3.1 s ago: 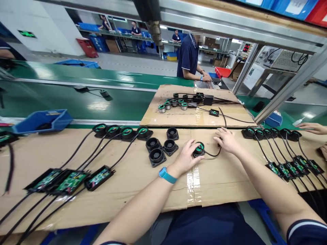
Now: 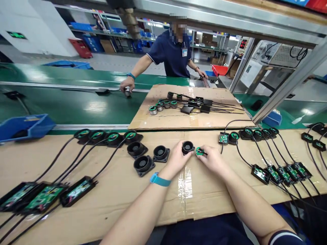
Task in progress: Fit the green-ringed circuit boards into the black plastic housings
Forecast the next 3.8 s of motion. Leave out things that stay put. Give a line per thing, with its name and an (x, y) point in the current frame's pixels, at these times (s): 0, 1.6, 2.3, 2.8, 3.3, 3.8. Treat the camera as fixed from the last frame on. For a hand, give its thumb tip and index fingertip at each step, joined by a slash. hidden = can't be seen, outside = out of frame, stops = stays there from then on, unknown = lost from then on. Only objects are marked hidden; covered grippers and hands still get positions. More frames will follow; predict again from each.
black plastic housing: (188, 148) (192, 153) (192, 150) (191, 148) (199, 145) (193, 149)
green-ringed circuit board with cable and box: (200, 152) (194, 150) (192, 148) (191, 147) (201, 144) (194, 149)
left hand: (191, 151)/(189, 143) (192, 157)/(195, 146) (190, 154)/(185, 137) (193, 151)/(192, 141) (187, 149)/(188, 139) (178, 143)/(182, 139)

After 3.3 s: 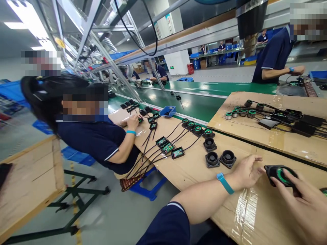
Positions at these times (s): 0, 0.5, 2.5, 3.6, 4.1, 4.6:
black plastic housing: (278, 176) (279, 177) outside hidden outside outside
green-ringed circuit board with cable and box: (284, 176) (281, 178) outside outside outside outside
left hand: (267, 173)/(264, 160) (254, 160)/(255, 156) outside unknown
right hand: (274, 183)/(280, 171) (263, 179)/(266, 169) outside unknown

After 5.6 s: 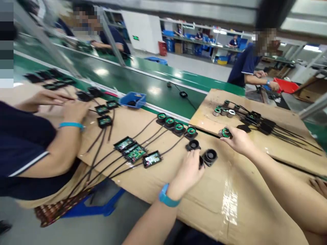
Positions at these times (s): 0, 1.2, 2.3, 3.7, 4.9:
black plastic housing: (199, 161) (241, 176) (250, 185) (243, 176) (242, 176)
green-ringed circuit board with cable and box: (225, 133) (263, 187) (256, 185) (243, 173) (242, 174)
left hand: (201, 167)/(203, 154) (248, 184)/(248, 172) (250, 189)/(258, 179) (247, 184)/(249, 171) (247, 185)/(245, 169)
right hand: (223, 139)/(225, 133) (261, 192)/(263, 182) (255, 189)/(258, 181) (250, 187)/(253, 179) (274, 198)/(275, 182)

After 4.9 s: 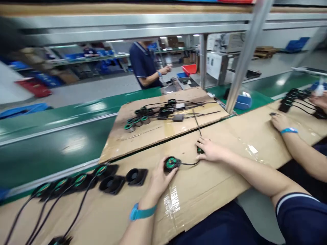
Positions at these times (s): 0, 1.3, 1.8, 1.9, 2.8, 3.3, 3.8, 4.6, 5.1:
black plastic housing: (170, 165) (244, 118) stops
green-ringed circuit board with cable and box: (171, 163) (246, 116) stops
black plastic housing: (136, 177) (142, 171) (144, 171) (145, 170) (157, 163) (160, 166) stops
green-ringed circuit board with cable and box: hidden hidden (128, 126) (132, 127) (175, 144) (182, 170) (178, 169) (179, 164) (170, 159)
left hand: (176, 168)/(171, 157) (154, 162)/(147, 154) (150, 171)/(139, 157) (154, 173)/(143, 158) (163, 162)/(153, 155) (185, 175)/(183, 162) (184, 173)/(174, 161) (165, 166)/(155, 157) (168, 169)/(155, 161)
right hand: (197, 159)/(197, 146) (225, 135)/(226, 127) (125, 130)/(129, 122) (124, 130)/(129, 124) (175, 151)/(171, 145) (186, 171)/(189, 173) (185, 172)/(185, 172) (176, 171)/(173, 162) (163, 168)/(164, 155)

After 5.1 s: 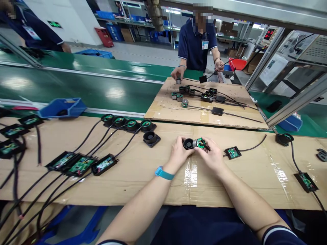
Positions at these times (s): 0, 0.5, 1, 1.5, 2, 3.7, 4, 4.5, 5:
black plastic housing: (189, 144) (187, 146) (190, 147) (196, 151) (204, 142) (263, 140) stops
green-ringed circuit board with cable and box: (200, 143) (206, 147) (202, 145) (196, 149) (207, 141) (266, 137) stops
black plastic housing: (151, 139) (151, 139) (151, 139) (151, 139) (151, 139) (149, 137) (155, 138) (165, 137) (186, 147)
green-ringed circuit board with cable and box: (184, 103) (184, 103) (184, 103) (184, 103) (184, 103) (184, 103) (184, 103) (187, 105) (188, 144)
left hand: (195, 150)/(187, 137) (193, 150)/(186, 134) (195, 151)/(193, 141) (196, 153)/(198, 144) (200, 160)/(186, 133) (176, 136)/(171, 126) (157, 138)/(150, 129) (167, 139)/(161, 130) (188, 151)/(188, 141)
right hand: (197, 147)/(200, 137) (205, 150)/(205, 142) (201, 150)/(203, 139) (195, 155)/(197, 145) (202, 146)/(202, 141) (248, 149)/(247, 142) (191, 121)/(188, 112) (185, 108)/(186, 100) (186, 148)/(184, 139)

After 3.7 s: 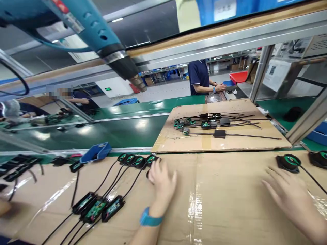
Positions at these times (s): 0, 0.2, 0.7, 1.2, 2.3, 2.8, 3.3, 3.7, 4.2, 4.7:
black plastic housing: (151, 174) (158, 173) (167, 170) (186, 183) hidden (186, 184) (240, 167) (274, 163) hidden hidden
green-ringed circuit board with cable and box: (186, 131) (186, 131) (187, 132) (187, 180) hidden (192, 175) (243, 166) (275, 161) hidden hidden
left hand: (175, 170)/(170, 161) (159, 174)/(152, 165) (169, 173)/(163, 164) (189, 188)/(188, 176) (167, 178)/(164, 166) (195, 191)/(189, 173) (238, 170)/(239, 159) (261, 172)/(265, 157) unknown
right hand: (264, 182)/(263, 170) (191, 150)/(188, 140) (185, 137)/(185, 128) (185, 186)/(183, 174) unknown

